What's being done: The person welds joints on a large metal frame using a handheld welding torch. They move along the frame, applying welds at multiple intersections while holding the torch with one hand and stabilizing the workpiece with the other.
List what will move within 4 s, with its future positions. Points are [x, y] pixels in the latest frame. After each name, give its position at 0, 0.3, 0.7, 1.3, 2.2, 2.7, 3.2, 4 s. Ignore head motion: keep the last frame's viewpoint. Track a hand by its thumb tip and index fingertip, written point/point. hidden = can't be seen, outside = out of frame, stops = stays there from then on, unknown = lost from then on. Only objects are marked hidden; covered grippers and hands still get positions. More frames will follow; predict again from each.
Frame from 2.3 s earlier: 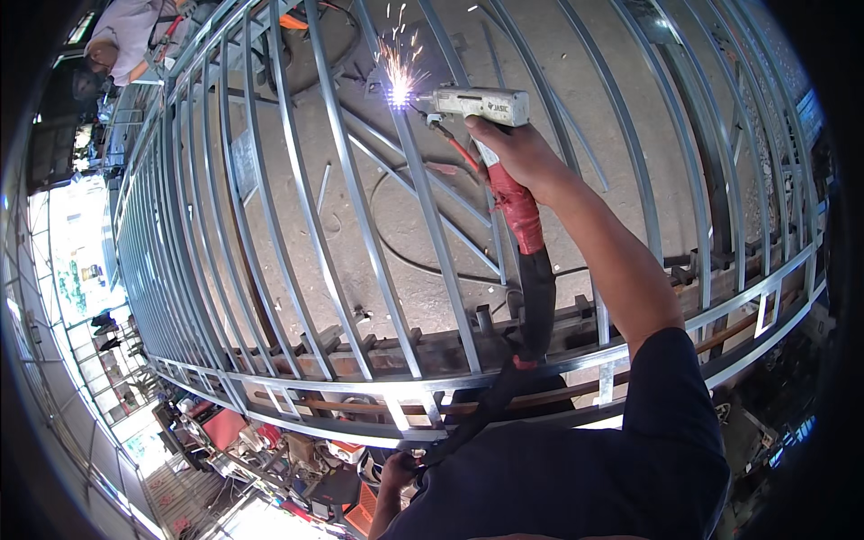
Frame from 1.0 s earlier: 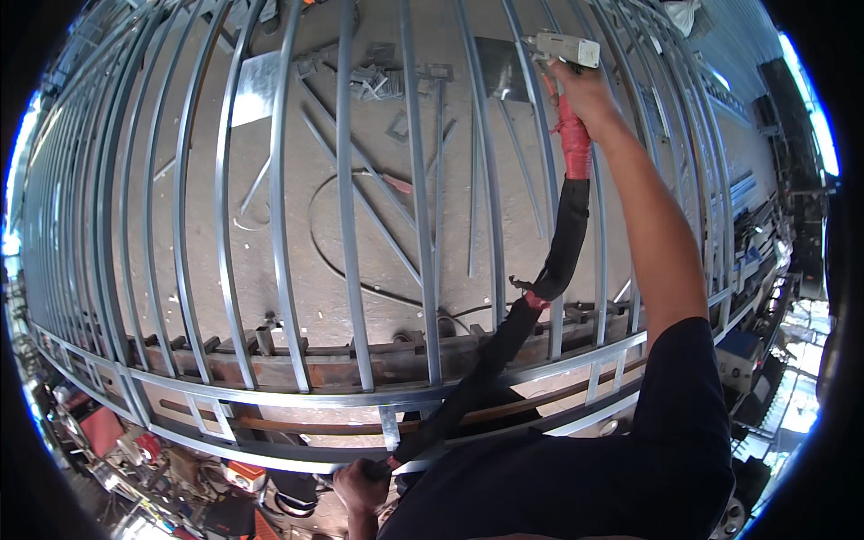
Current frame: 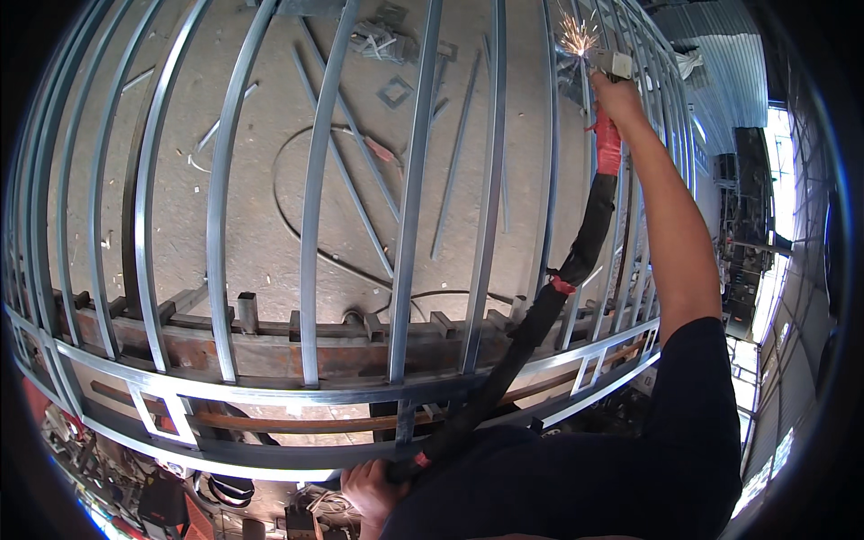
handheld welding torch: [610, 67] [611, 70] [637, 80] [621, 132] [617, 126] [618, 131] [700, 184] [598, 313]
black-sleeved torch cable: [513, 362] [513, 363] [517, 368] [533, 400] [525, 411] [524, 413] [522, 421] [525, 433]
left hand: [403, 472]/[387, 472] [403, 473]/[388, 469] [403, 475]/[388, 471] [406, 471]/[388, 469] [405, 473]/[390, 475] [404, 472]/[389, 475] [396, 475]/[387, 465] [447, 473]/[442, 468]
right hand: [590, 70]/[595, 82] [590, 74]/[594, 88] [618, 83]/[617, 93] [603, 141]/[610, 148] [599, 137]/[605, 143] [600, 141]/[607, 148] [693, 209]/[686, 200] [612, 329]/[586, 310]

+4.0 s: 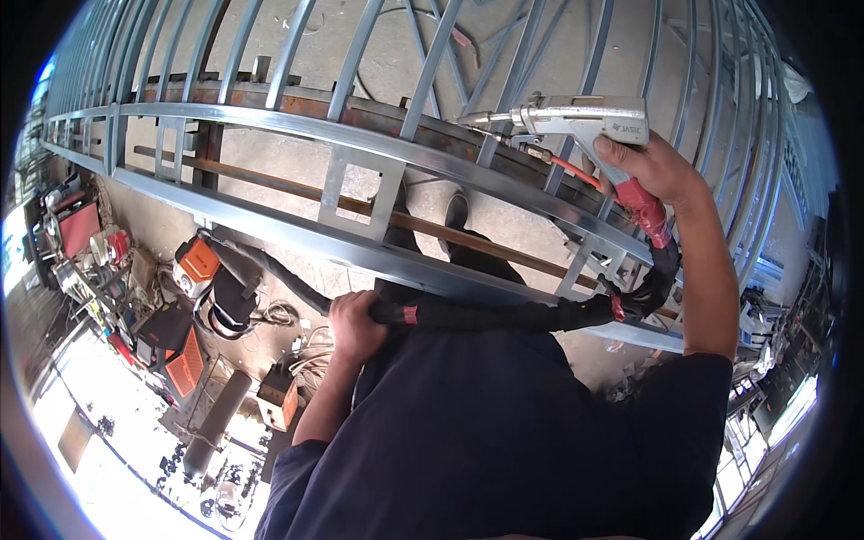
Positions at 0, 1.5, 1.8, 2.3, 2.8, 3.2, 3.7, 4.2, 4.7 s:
handheld welding torch: [583, 126] [592, 143] [587, 142] [593, 147] [611, 151] [645, 172] stops
black-sleeved torch cable: [489, 317] [549, 315] [548, 314] [554, 314] [551, 317] [578, 338] [585, 331] [585, 332] [592, 333]
left hand: [381, 315]/[377, 305] [461, 310]/[456, 300] [460, 312]/[455, 298] [463, 311]/[461, 294] [455, 309]/[449, 299] [485, 319]/[481, 303] [498, 318]/[491, 301] [494, 317]/[492, 302] [507, 317]/[502, 302]
right hand: [595, 141]/[575, 130] [598, 159]/[580, 154] [599, 162]/[582, 153] [610, 165]/[592, 153] [625, 176]/[604, 157] [659, 190]/[645, 189] [654, 197]/[641, 193] stops

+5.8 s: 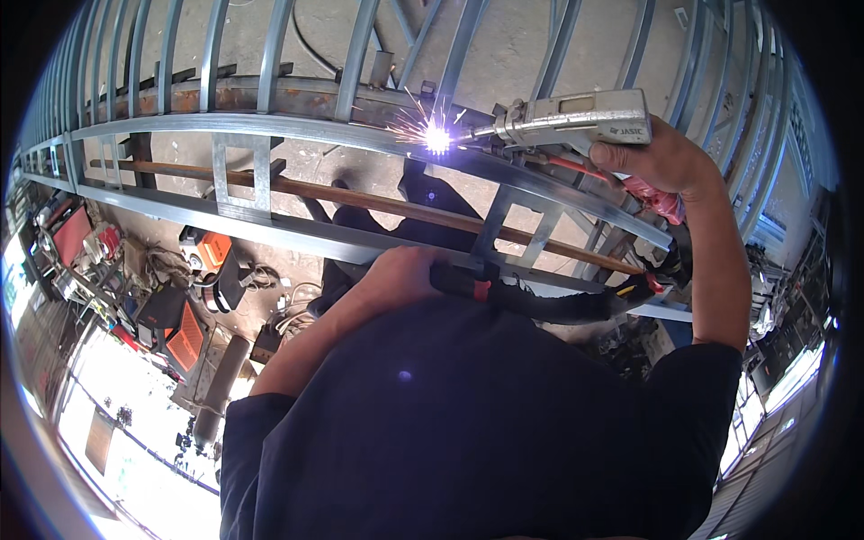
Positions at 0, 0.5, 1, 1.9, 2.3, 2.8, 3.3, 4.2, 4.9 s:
handheld welding torch: [583, 121] [642, 141] [638, 159] [643, 164] [646, 167] [650, 173] [657, 172] [251, 192] [257, 189]
black-sleeved torch cable: [543, 306] [566, 314] [569, 317] [570, 315] [572, 313] [572, 315] [539, 309] [404, 282] [401, 284]
left hand: [444, 295]/[442, 266] [471, 299]/[468, 271] [479, 304]/[470, 277] [483, 306]/[472, 272] [486, 305]/[473, 274] [485, 305]/[474, 274] [439, 299]/[430, 262] [337, 278]/[338, 267] [325, 275]/[327, 262]
right hand: [590, 156]/[577, 134] [651, 169]/[646, 146] [651, 189]/[642, 161] [655, 198]/[643, 169] [658, 201]/[647, 176] [663, 205]/[655, 181] [645, 241]/[667, 166] [282, 213]/[240, 174] [290, 204]/[239, 171]

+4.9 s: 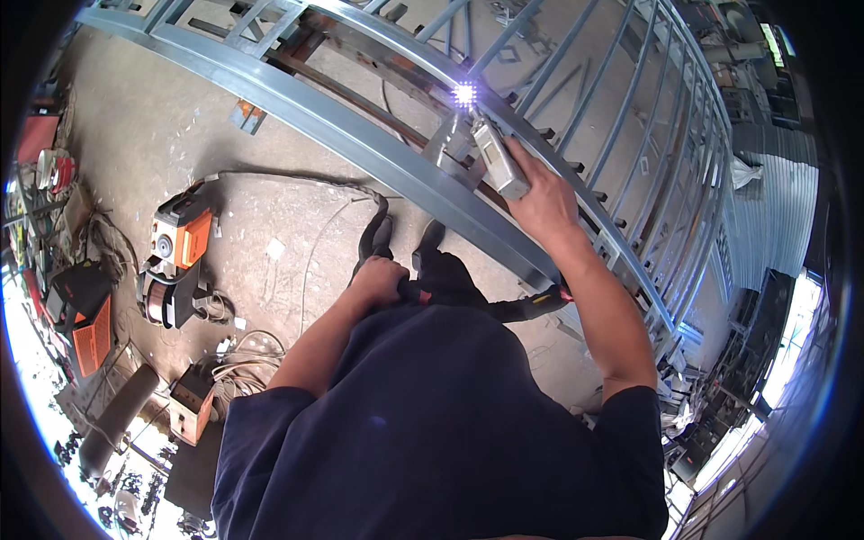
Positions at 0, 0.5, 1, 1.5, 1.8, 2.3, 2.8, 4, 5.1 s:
handheld welding torch: [498, 159] [503, 162] [525, 194] [531, 197] [531, 197] [536, 202] [572, 201] [514, 145] [552, 167]
black-sleeved torch cable: [486, 310] [485, 310] [489, 319] [486, 324] [484, 324] [490, 323] [497, 322] [497, 319] [507, 321]
left hand: [397, 295]/[400, 283] [397, 291]/[399, 280] [396, 291]/[400, 282] [396, 288]/[402, 280] [399, 287]/[405, 279] [402, 289]/[407, 280] [410, 294]/[414, 284] [420, 309]/[425, 296] [425, 309]/[430, 296]
right hand: [515, 185]/[509, 137] [514, 185]/[514, 140] [521, 217]/[538, 173] [530, 219]/[545, 180] [534, 221]/[544, 179] [533, 222]/[547, 182] [564, 224]/[570, 186] [522, 157]/[502, 147] [564, 179]/[544, 170]

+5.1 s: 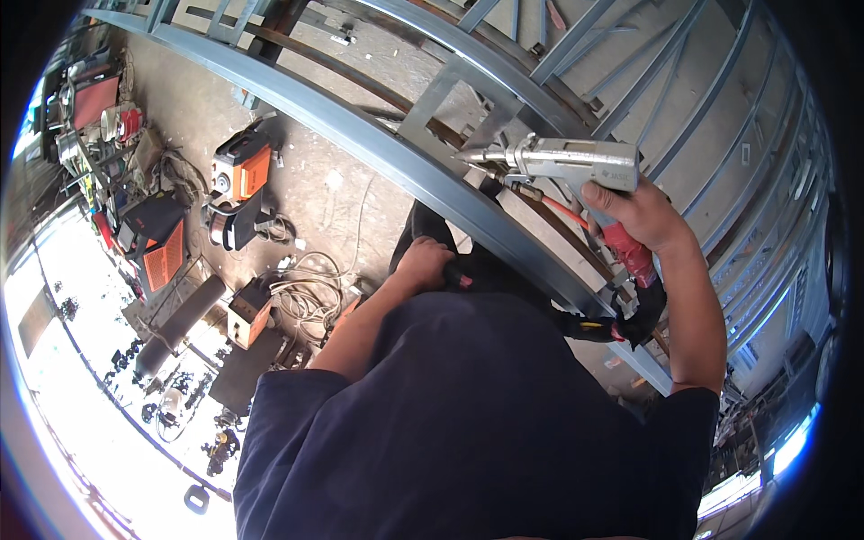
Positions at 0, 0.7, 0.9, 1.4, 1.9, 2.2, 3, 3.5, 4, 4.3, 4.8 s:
handheld welding torch: [574, 163] [562, 176] [564, 177] [564, 176] [564, 178] [662, 230] [647, 313] [642, 308] [646, 308] [647, 310] [652, 338]
black-sleeved torch cable: [524, 308] [527, 309] [527, 310] [530, 312] [524, 309] [526, 320] [571, 348] [576, 347] [581, 351] [582, 351] [588, 359]
left hand: [440, 276]/[449, 262] [445, 276]/[453, 262] [445, 277]/[453, 261] [448, 279]/[455, 265] [446, 277]/[455, 263] [449, 283]/[459, 271] [511, 326]/[514, 315] [518, 331]/[520, 317] [531, 333]/[520, 315] [532, 327]/[524, 311] [543, 325]/[532, 311]
right hand: [581, 189]/[567, 162] [567, 202]/[554, 174] [565, 200]/[550, 174] [567, 201]/[549, 172] [569, 207]/[554, 176] [655, 269]/[649, 231] [644, 328]/[665, 304] [639, 319]/[659, 298] [644, 322]/[662, 301] [643, 325]/[663, 301] [645, 351]/[668, 333]

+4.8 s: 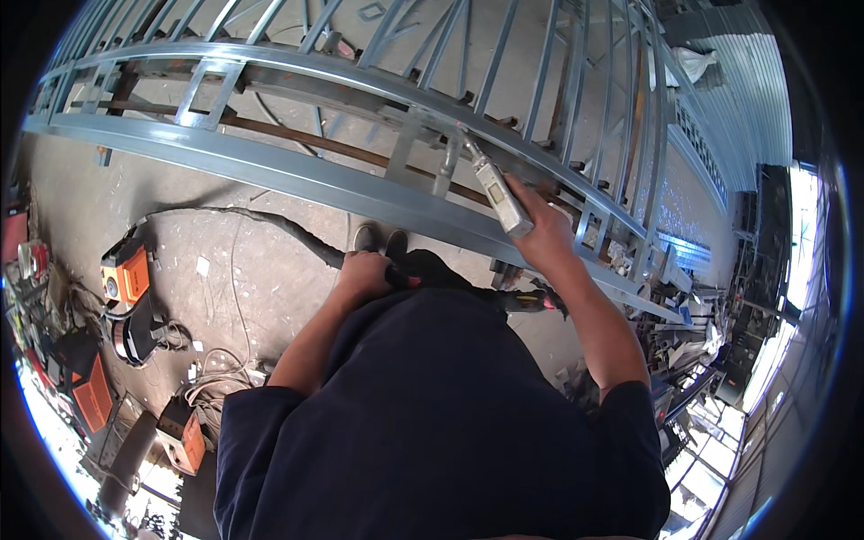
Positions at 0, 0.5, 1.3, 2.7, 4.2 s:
handheld welding torch: [499, 196] [496, 193] [502, 190] [472, 148] [513, 171]
black-sleeved torch cable: [478, 296] [475, 302] [478, 308] [490, 303] [511, 300]
left hand: [399, 282]/[383, 276] [411, 289]/[381, 285] [394, 299]/[386, 291] [402, 308]/[402, 294] [427, 301]/[425, 290]
right hand: [510, 220]/[508, 172] [509, 219]/[504, 171] [510, 215]/[512, 171] [487, 177]/[462, 159] [531, 194]/[506, 174]

